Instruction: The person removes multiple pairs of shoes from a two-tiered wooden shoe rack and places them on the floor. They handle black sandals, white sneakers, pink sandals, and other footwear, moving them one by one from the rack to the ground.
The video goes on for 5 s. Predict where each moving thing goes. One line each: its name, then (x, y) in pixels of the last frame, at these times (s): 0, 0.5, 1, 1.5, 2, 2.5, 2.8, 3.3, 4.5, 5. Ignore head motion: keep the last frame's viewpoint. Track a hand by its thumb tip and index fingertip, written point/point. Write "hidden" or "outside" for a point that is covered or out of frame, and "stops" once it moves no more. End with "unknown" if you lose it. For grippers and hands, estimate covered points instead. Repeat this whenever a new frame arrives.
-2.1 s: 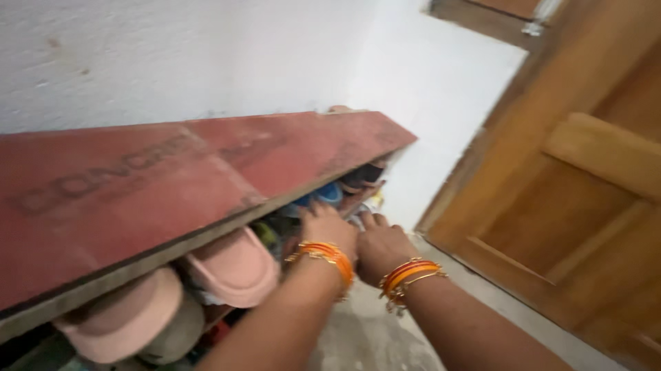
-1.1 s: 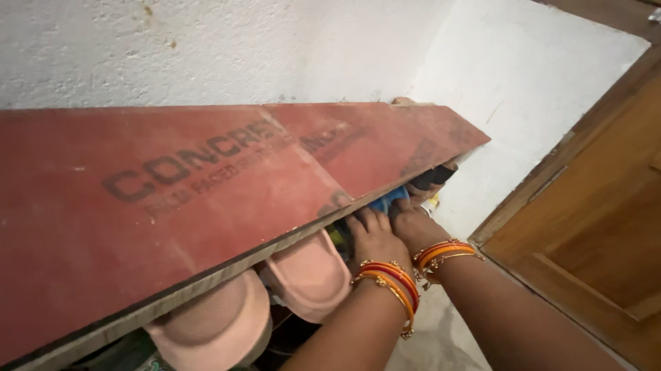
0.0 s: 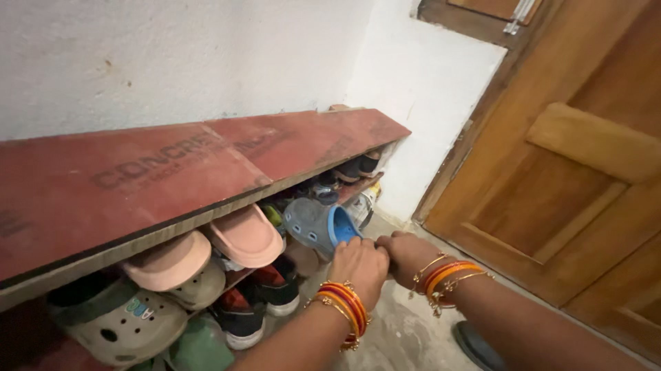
pale pink sandal: (168, 260) (168, 260) (168, 260) (168, 260) (168, 260) (168, 260) (168, 260) (168, 260) (143, 265) (158, 258)
left hand: (372, 273)/(377, 263) (476, 351)/(472, 337) outside outside outside (373, 368)/(373, 315) (304, 325)/(305, 274) (257, 304)/(263, 264) (219, 280)/(218, 251) (236, 280)/(240, 244)
right hand: (383, 274)/(381, 254) outside outside outside outside (389, 347)/(385, 309) (317, 315)/(319, 271) (268, 296)/(264, 240) (272, 295)/(268, 269) (256, 306)/(248, 254)

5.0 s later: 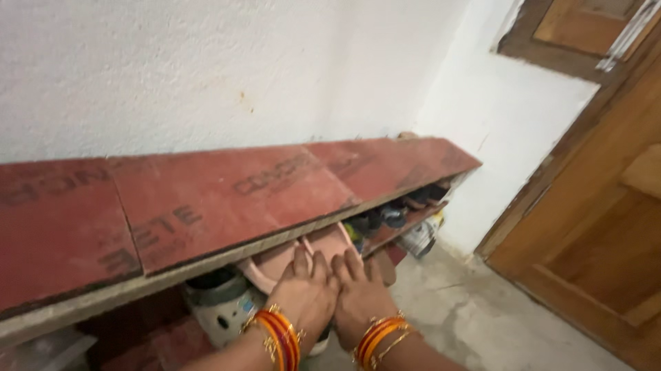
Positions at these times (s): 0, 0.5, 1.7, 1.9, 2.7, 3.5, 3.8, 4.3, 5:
pale pink sandal: (271, 266) (264, 277) (402, 308) (433, 326) outside outside outside outside outside
pale pink sandal: (330, 245) (328, 256) (470, 273) (509, 303) outside outside outside outside outside
left hand: (327, 294)/(330, 262) (340, 312)/(335, 291) (521, 360)/(522, 336) outside/(576, 368) outside outside outside outside outside
right hand: (341, 320)/(334, 271) (349, 313)/(343, 285) outside/(537, 354) outside outside outside outside outside outside

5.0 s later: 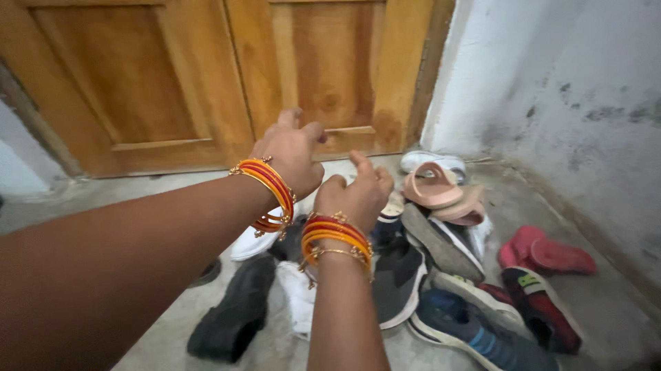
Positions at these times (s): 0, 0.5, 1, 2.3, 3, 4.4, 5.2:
left hand: (315, 171)/(321, 137) (280, 166)/(281, 136) (219, 155)/(221, 133) outside outside outside outside
right hand: (343, 179)/(354, 154) (302, 153)/(321, 132) (230, 144)/(253, 122) outside outside outside outside

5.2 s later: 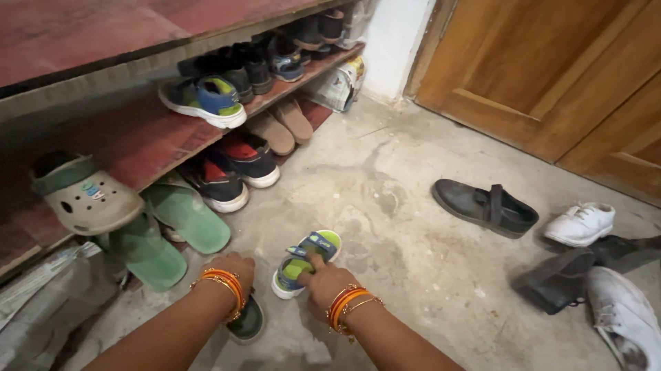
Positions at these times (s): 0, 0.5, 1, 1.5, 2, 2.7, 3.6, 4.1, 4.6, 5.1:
beige clog with green strap: (238, 301) (262, 297) (345, 309) (385, 331) (374, 312) (381, 317) (468, 274) outside outside outside
blue and green child's sandal: (307, 263) (316, 265) (395, 297) (435, 326) (430, 314) (430, 323) (519, 272) outside outside outside
left hand: (239, 304)/(247, 269) (262, 278)/(268, 271) (352, 296)/(357, 289) (384, 313)/(382, 299) outside/(396, 341) (419, 370)/(406, 318) (460, 336)/(479, 269) (620, 290)/(656, 202) outside outside
right hand: (317, 297)/(302, 281) (320, 306)/(310, 296) (409, 333)/(402, 321) (456, 368)/(445, 338) (443, 358)/(439, 341) (433, 370)/(435, 357) (501, 296)/(499, 279) outside outside outside

